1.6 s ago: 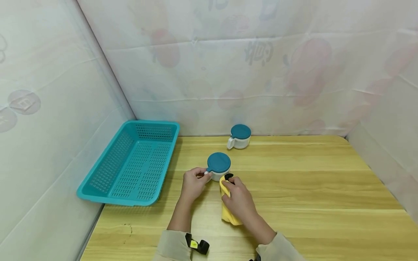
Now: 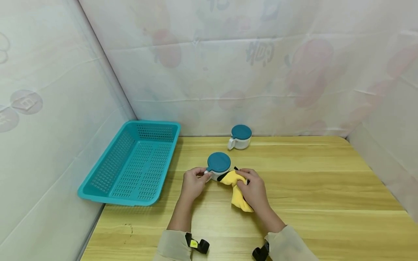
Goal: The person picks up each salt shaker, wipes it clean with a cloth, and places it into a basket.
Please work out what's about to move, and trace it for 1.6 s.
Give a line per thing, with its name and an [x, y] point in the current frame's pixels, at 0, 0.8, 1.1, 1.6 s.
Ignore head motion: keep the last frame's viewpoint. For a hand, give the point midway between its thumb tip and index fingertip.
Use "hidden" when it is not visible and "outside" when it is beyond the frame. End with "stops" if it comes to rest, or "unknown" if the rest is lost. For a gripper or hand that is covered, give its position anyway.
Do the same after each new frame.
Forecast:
yellow and black cloth: [238, 189] [230, 184] [226, 182] hidden

